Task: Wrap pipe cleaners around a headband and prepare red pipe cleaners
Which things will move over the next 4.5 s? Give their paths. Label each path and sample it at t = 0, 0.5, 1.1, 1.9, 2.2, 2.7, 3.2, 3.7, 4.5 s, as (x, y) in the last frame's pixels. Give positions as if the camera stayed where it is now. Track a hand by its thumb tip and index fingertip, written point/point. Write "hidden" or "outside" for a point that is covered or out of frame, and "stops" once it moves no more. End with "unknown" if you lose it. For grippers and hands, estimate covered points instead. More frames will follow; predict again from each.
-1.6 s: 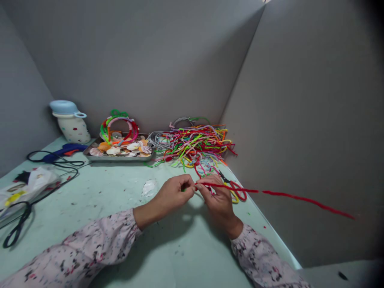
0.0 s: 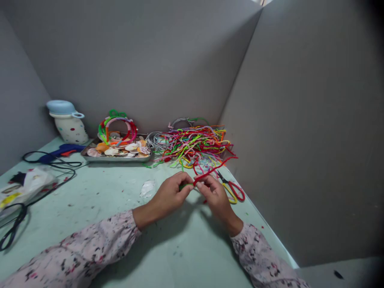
red pipe cleaner: (215, 168) (219, 166) (218, 166) (215, 164) (207, 167) (205, 168) (215, 164) (207, 166) (202, 171)
left hand: (192, 186)/(193, 188) (190, 185)/(190, 192) (190, 188)/(189, 194) (190, 188)/(192, 191) (189, 189)/(192, 193) (192, 191)/(193, 193) (190, 185)/(190, 189) stops
right hand: (199, 183)/(195, 181) (197, 183)/(195, 186) (195, 185)/(195, 188) (195, 185)/(195, 188) (195, 186)/(195, 190) (195, 185)/(196, 191) (197, 185)/(194, 185) stops

